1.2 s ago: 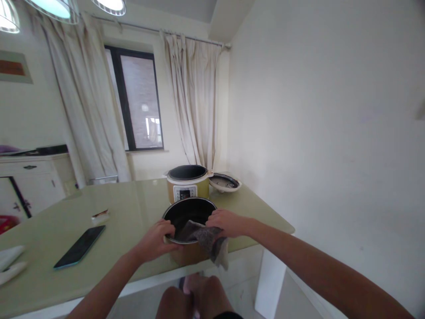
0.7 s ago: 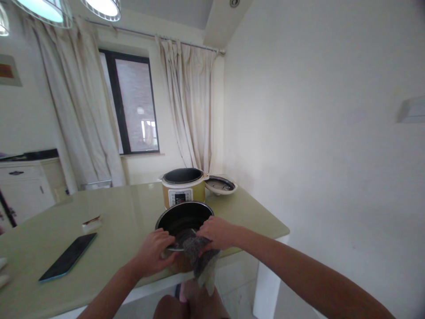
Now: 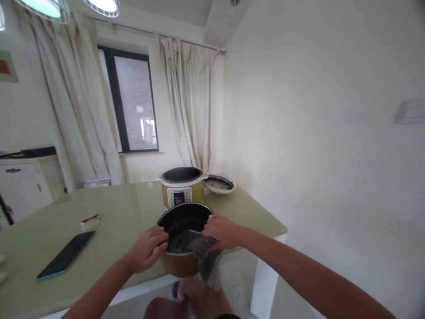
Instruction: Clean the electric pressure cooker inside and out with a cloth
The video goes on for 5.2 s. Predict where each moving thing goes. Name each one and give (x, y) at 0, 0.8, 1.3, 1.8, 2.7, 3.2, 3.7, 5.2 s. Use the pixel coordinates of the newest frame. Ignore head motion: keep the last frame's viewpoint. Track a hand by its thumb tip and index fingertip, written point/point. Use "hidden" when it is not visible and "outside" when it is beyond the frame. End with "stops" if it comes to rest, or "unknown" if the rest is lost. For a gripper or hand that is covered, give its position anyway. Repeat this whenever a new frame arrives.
gold inner pot with black lining: (187, 237) (189, 230) (190, 229) (192, 231) (192, 228) (194, 227) (195, 230) (193, 228)
gray and white patterned cloth: (205, 253) (204, 249) (205, 245) (207, 243) (204, 253) (187, 245) (184, 250) (196, 249)
left hand: (167, 242)/(163, 251) (185, 232)/(180, 245) (180, 225)/(175, 239) (177, 226)/(171, 239) (210, 244)/(198, 238) (187, 248)/(187, 234) (189, 251)/(181, 240) (204, 244)/(197, 236)
right hand: (205, 256)/(206, 240) (199, 250)/(204, 233) (202, 247)/(208, 231) (207, 244)/(210, 229) (209, 226)/(205, 220) (199, 224)/(205, 231) (208, 216)/(210, 226) (199, 224)/(198, 233)

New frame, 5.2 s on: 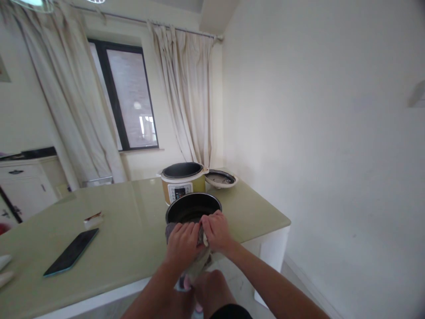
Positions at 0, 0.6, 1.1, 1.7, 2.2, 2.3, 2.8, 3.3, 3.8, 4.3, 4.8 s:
gray and white patterned cloth: (198, 244) (200, 244) (194, 245) (192, 238) (192, 238) (196, 240) (190, 239) (186, 238) (179, 239) (187, 241) (198, 239)
left hand: (206, 238)/(199, 231) (207, 236)/(199, 229) (202, 234)/(193, 230) (198, 234)/(190, 230) (195, 234)/(187, 230) (200, 233)/(193, 230) (195, 234)/(188, 230) (192, 234)/(184, 230) (181, 241)/(182, 227) (188, 253)/(187, 231) (199, 239)/(196, 230)
right hand: (200, 219)/(200, 228) (200, 223)/(202, 231) (203, 218)/(204, 229) (206, 212)/(209, 223) (204, 213)/(207, 225) (202, 216)/(204, 227) (206, 215)/(210, 225) (208, 208)/(212, 221) (205, 210)/(214, 219) (202, 221)/(208, 228) (201, 221)/(203, 232)

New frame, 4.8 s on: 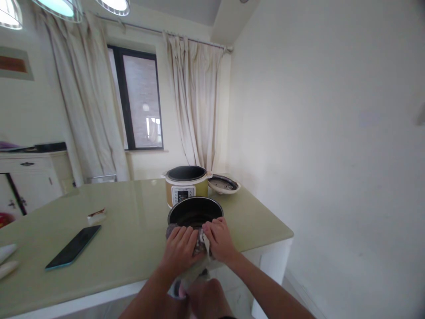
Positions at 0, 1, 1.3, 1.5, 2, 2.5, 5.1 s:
gray and white patterned cloth: (199, 244) (199, 244) (192, 247) (196, 242) (178, 241) (198, 258) hidden
left hand: (200, 244)/(197, 234) (207, 240)/(197, 231) (192, 256)/(190, 233) (198, 239)/(192, 231) (176, 234)/(181, 229) (190, 238)/(191, 246) unknown
right hand: (204, 225)/(205, 237) (207, 216)/(206, 230) (217, 207)/(218, 226) (203, 214)/(206, 230) (207, 223)/(219, 233) (218, 219)/(218, 234) (211, 226)/(212, 234)

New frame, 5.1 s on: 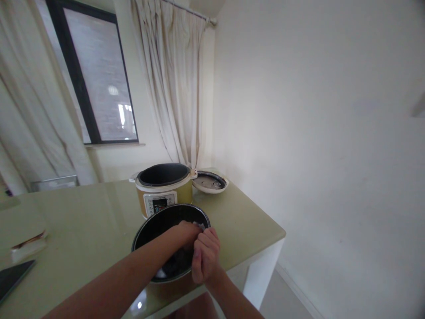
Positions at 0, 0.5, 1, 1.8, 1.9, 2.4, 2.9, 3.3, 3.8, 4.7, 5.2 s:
gold inner pot with black lining: (172, 248) (173, 249) (182, 254) (235, 226) (234, 224) (225, 214) stops
gray and white patterned cloth: hidden hidden hidden (126, 230) (127, 233) (150, 233) (180, 285) (181, 286) (184, 308) (172, 300) (193, 289)
right hand: (197, 248)/(198, 258) (192, 248)/(194, 258) (203, 255)/(204, 264) (249, 221)/(249, 233) (247, 218)/(247, 230) (235, 209)/(236, 218) (186, 284)/(176, 247) (185, 252)/(183, 248) (186, 258)/(184, 245) (193, 269)/(187, 245) (221, 260)/(197, 256)

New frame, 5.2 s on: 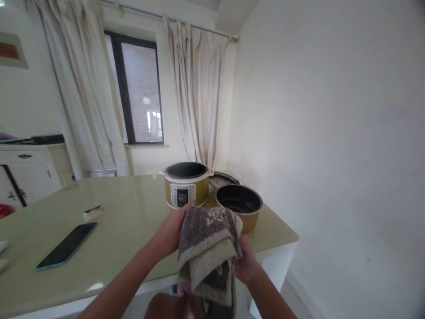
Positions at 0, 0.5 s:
gray and white patterned cloth: (209, 252) (229, 265)
left hand: (197, 230)/(201, 218) (199, 186)/(193, 178)
right hand: (232, 235)/(212, 233) (236, 275)/(225, 265)

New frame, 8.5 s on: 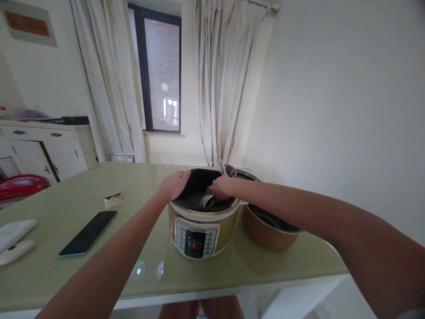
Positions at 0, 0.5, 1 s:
gray and white patterned cloth: (195, 196) (194, 197) (211, 197)

